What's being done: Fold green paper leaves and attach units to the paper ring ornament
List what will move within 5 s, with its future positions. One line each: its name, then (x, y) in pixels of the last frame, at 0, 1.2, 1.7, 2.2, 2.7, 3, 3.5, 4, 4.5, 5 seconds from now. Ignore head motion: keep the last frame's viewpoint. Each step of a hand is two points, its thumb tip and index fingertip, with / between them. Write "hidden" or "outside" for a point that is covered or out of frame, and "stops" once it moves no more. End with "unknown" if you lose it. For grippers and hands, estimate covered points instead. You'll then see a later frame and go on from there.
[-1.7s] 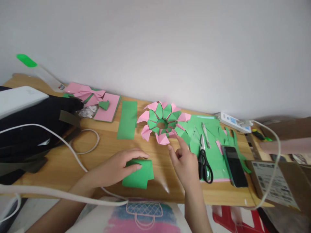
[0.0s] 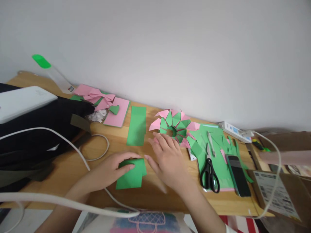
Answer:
small green paper squares: (131, 173) (116, 175) (119, 171) (123, 169) (129, 167) (132, 166) (134, 169) (131, 176) (158, 174) (166, 160)
left hand: (134, 165)/(141, 157) (119, 165)/(124, 157) (121, 160)/(126, 153) (125, 158)/(131, 151) (131, 156)/(136, 149) (136, 155)/(141, 149) (141, 158)/(143, 150) (137, 169)/(140, 158) (167, 168)/(163, 144) (171, 152)/(168, 135)
right hand: (148, 155)/(150, 142) (145, 142)/(148, 146) (169, 127)/(158, 111) (186, 109)/(177, 101) (193, 107)/(187, 104) (199, 112)/(195, 114) unknown

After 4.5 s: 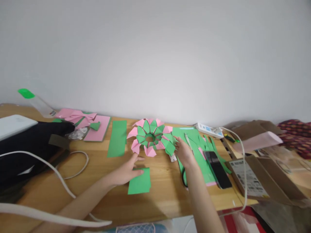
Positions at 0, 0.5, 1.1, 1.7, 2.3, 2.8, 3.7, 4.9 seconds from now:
small green paper squares: (140, 181) (148, 167) (142, 159) (146, 155) (148, 157) (141, 153) stops
stack of green paper rectangles: (118, 138) (118, 138) (118, 138) (119, 139) (122, 149) (113, 172) (104, 164) (112, 168)
green paper rectangle: hidden hidden hidden hidden hidden hidden (132, 167) (123, 154)
left hand: (145, 171)/(143, 150) (150, 156)/(148, 142) (117, 146)/(113, 137) (118, 138)/(121, 123) (120, 137)/(119, 131) (115, 163)/(115, 161) (106, 156)/(104, 155) (111, 157)/(111, 155)
right hand: (172, 136)/(171, 134) (186, 135)/(176, 129) (191, 149)/(198, 139) (137, 170)/(134, 163) (119, 152)/(125, 143) (138, 162)/(140, 157) (140, 159)/(143, 156) (123, 158)/(127, 165)

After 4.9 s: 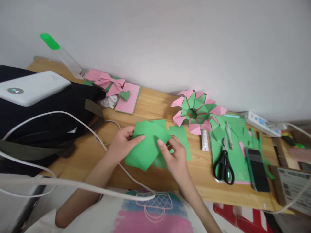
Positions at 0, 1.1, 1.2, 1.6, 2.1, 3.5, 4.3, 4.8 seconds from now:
stack of green paper rectangles: (145, 145) (139, 146) (135, 148) (143, 144) (149, 147) (148, 153) stops
green paper rectangle: hidden (165, 156) (158, 163) (164, 168) stops
left hand: (147, 136)/(144, 132) (137, 138)/(136, 135) (133, 137)/(132, 135) (142, 138)/(140, 135) (150, 141)/(151, 142) (122, 107)/(127, 103) (123, 102)/(126, 104) (123, 107)/(126, 103)
right hand: (159, 140)/(160, 146) (170, 148)/(167, 151) (163, 155)/(160, 161) (166, 145)/(165, 137) (161, 143)/(159, 138) (130, 105)/(138, 103) (127, 106)/(128, 106) unknown

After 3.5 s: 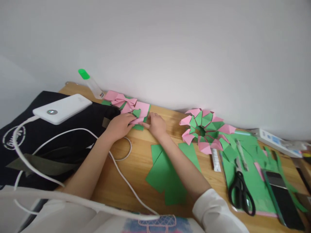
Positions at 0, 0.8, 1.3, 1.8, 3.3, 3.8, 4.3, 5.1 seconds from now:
green paper sheet for folding: (139, 126) (138, 126) (139, 125) (140, 124) (174, 165) (181, 167) (174, 183) (116, 154)
left hand: (134, 123)/(138, 120) (135, 120)/(137, 121) (135, 124)/(137, 120) (129, 122)/(135, 120) (137, 131)/(142, 131) (145, 136)/(148, 135) (176, 171)/(174, 163) (115, 145)/(115, 142)
right hand: (140, 122)/(147, 120) (138, 123)/(139, 122) unknown

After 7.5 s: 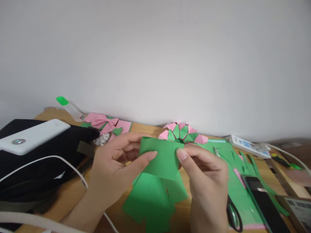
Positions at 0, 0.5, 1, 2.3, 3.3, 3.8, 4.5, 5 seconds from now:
green paper sheet for folding: (161, 157) (162, 157) (161, 156) (155, 155) (151, 171) (151, 174) (171, 198) (171, 202)
left hand: (156, 153)/(154, 143) (157, 152)/(155, 143) (156, 151)/(154, 142) (150, 144)/(149, 143) (155, 155)/(158, 160) (152, 154)/(155, 161) (149, 167)/(153, 178) (164, 182)/(163, 180)
right hand: (177, 151)/(177, 160) (176, 151)/(175, 159) (177, 151)/(175, 159) (171, 161)/(175, 172) (164, 155)/(160, 160) (189, 156)/(190, 163) (192, 172)/(192, 183) (187, 194)/(180, 186)

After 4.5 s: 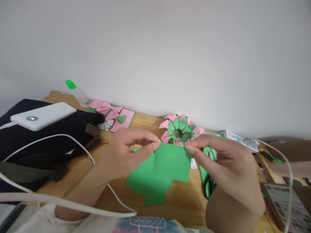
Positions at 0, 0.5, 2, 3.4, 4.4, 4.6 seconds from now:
green paper sheet for folding: (173, 162) (171, 171) (170, 140) stops
left hand: (155, 140)/(158, 148) (166, 156)/(164, 155) (165, 128)/(171, 123) (168, 128)/(172, 125) stops
right hand: (191, 145)/(190, 152) (184, 164)/(179, 160) (173, 130)/(173, 130) (173, 130)/(173, 134) stops

